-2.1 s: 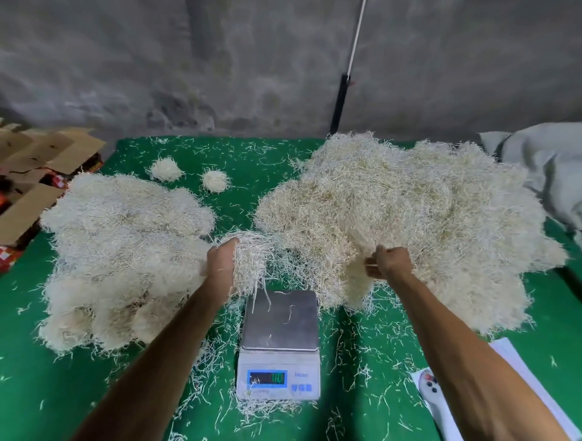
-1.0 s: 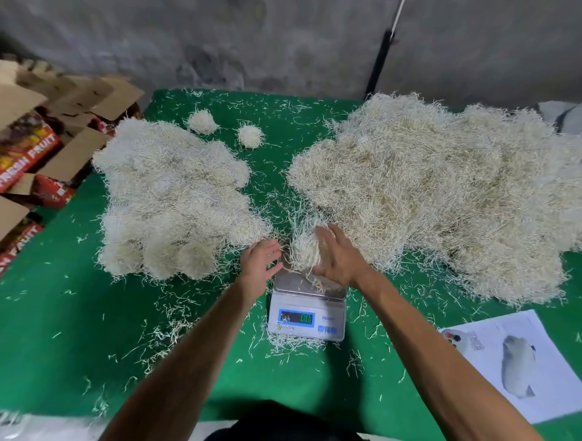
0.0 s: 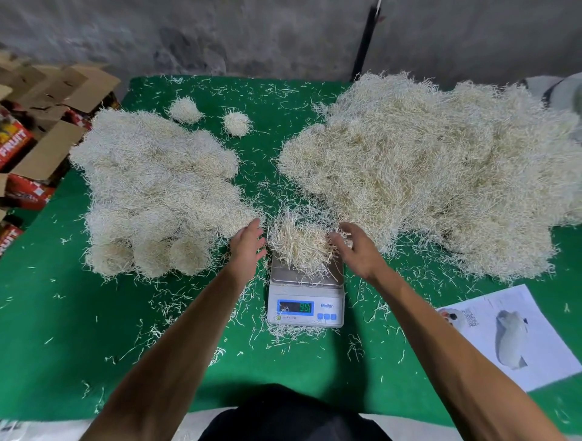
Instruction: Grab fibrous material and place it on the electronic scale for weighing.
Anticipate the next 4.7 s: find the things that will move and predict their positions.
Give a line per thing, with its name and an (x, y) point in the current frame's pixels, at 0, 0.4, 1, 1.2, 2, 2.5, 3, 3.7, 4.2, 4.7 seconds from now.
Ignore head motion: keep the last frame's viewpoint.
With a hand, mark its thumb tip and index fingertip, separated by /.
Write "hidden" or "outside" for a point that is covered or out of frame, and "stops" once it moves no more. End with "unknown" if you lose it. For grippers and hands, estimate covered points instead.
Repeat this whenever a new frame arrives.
left hand: (260, 221)/(258, 226) (274, 211)/(271, 212) (270, 188)/(269, 189) (272, 182)/(271, 184) (275, 170)/(278, 172) (272, 181)/(277, 181) (274, 195)/(279, 193) (264, 220)/(267, 219) (262, 217)/(266, 220) (307, 236)/(302, 226)
right hand: (330, 234)/(340, 226) (345, 224)/(345, 244) (315, 200)/(312, 201) (310, 205)/(307, 205) (300, 177)/(301, 177) (315, 123)/(318, 134) (317, 154)/(318, 165) (314, 213)/(311, 213) (318, 209)/(330, 222) (310, 214)/(309, 235)

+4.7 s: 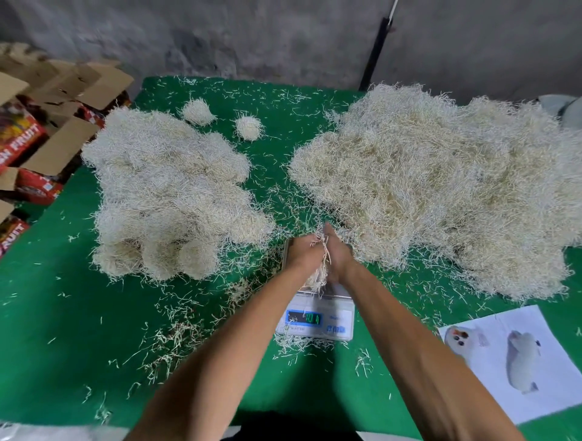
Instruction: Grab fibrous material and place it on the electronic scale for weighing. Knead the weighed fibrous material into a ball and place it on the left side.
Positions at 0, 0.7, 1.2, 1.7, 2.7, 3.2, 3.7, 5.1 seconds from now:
clump of pale shredded fibers: (317, 264) (283, 195) (239, 194) (213, 220) (154, 299) (154, 299) (154, 299) hidden
clump of pale shredded fibers: hidden hidden hidden hidden hidden hidden (342, 201) (418, 49)
left hand: (320, 246)/(315, 236) (282, 193)/(296, 198) (225, 185)/(245, 181) (219, 215)/(230, 218) (199, 231)/(202, 230) (335, 178)/(330, 175) (348, 208)/(332, 195) outside
right hand: (324, 224)/(320, 245) (284, 157)/(291, 151) (235, 193)/(227, 176) (205, 194)/(202, 210) (211, 232)/(204, 244) (344, 185)/(359, 179) (353, 209)/(353, 198) (413, 111)/(410, 118)

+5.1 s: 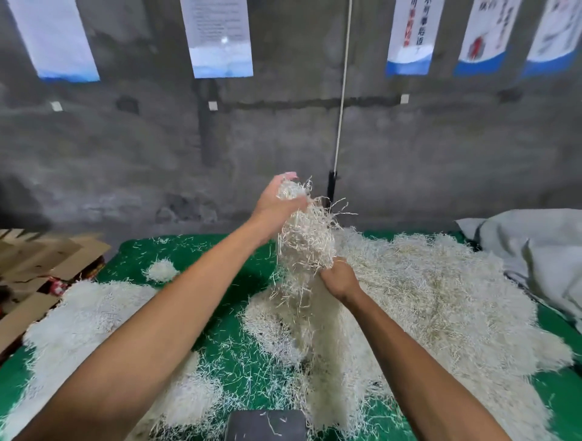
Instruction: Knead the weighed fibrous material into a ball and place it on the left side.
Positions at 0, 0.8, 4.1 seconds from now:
clump of pale shredded fibers: (306, 232) (317, 211) (221, 385)
left hand: (311, 199)/(295, 175) (314, 205)/(315, 218) (205, 410)/(195, 394)
right hand: (322, 270)/(321, 276) (327, 240)/(332, 231) (266, 384)/(257, 384)

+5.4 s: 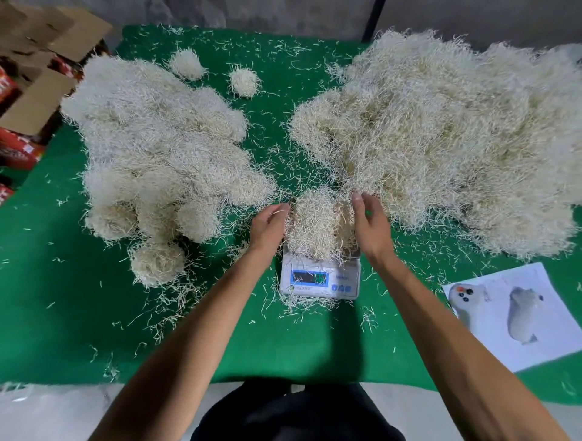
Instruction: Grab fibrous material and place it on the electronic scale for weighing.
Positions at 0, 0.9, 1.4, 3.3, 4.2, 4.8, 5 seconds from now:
clump of pale shredded fibers: (319, 224) (320, 223) (308, 174) (292, 139) (330, 188) (339, 216) (339, 216)
left hand: (290, 206)/(290, 204) (305, 197)/(292, 202) (322, 136)/(285, 137) (271, 116)/(268, 131) (308, 169)/(310, 182) (290, 219)/(294, 228) (299, 219)/(302, 228)
right hand: (356, 193)/(363, 193) (348, 206)/(344, 210) (355, 153)/(350, 162) (370, 129)/(385, 112) (325, 187)/(353, 180) (374, 204)/(390, 206) (373, 207)/(393, 207)

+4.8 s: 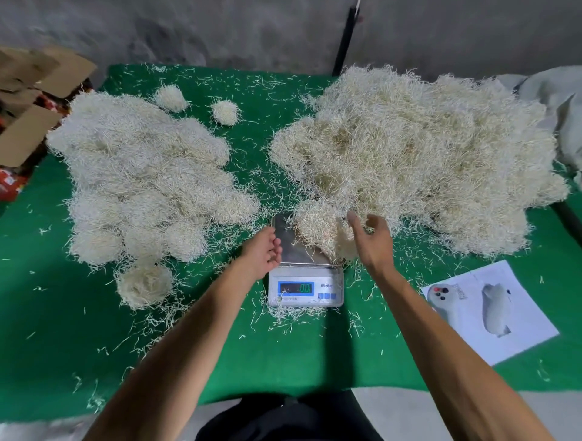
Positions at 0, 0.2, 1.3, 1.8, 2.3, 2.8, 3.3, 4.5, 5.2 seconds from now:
clump of pale shredded fibers: (318, 225) (318, 225) (307, 223) (278, 187) (243, 174) (275, 180) (312, 200) (309, 234) (313, 227)
left hand: (274, 232)/(278, 240) (282, 231)/(286, 239) (307, 192)/(302, 204) (294, 158)/(268, 172) (238, 150)/(231, 163) (296, 150)/(280, 159) (261, 198)/(267, 210) (285, 224)/(260, 208) (307, 213)/(291, 211)
right hand: (350, 212)/(365, 214) (348, 215)/(368, 215) (313, 199)/(311, 217) (298, 160)/(304, 174) (355, 136)/(351, 140) (289, 143)/(284, 147) (299, 204)/(323, 204) (348, 236)/(357, 240) (325, 227)/(324, 226)

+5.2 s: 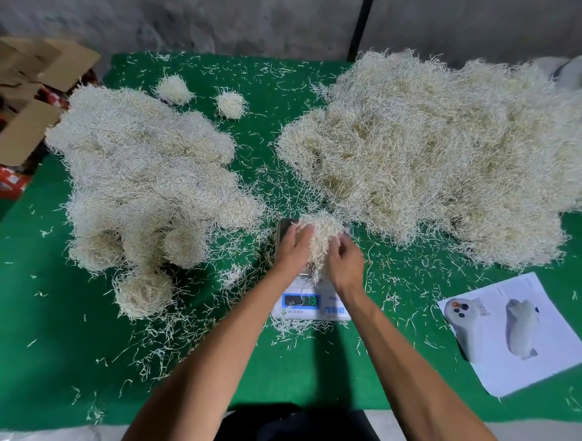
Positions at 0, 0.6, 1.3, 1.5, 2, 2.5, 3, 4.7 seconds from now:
clump of pale shredded fibers: (320, 238) (268, 202) (296, 216) (302, 228) (319, 241) (319, 241) (319, 241) (275, 171)
left hand: (314, 223)/(297, 218) (268, 188)/(232, 196) (304, 189)/(286, 203) (287, 196)/(296, 212) (279, 237)/(280, 237) (285, 235)/(287, 240) (288, 230)/(287, 229) (259, 143)/(282, 139)
right hand: (334, 237)/(333, 235) (382, 160)/(377, 161) (296, 197)/(309, 184) (293, 245)/(310, 219) (317, 223)/(333, 201) (350, 221)/(353, 222) (352, 224)/(356, 226) (251, 161)/(249, 149)

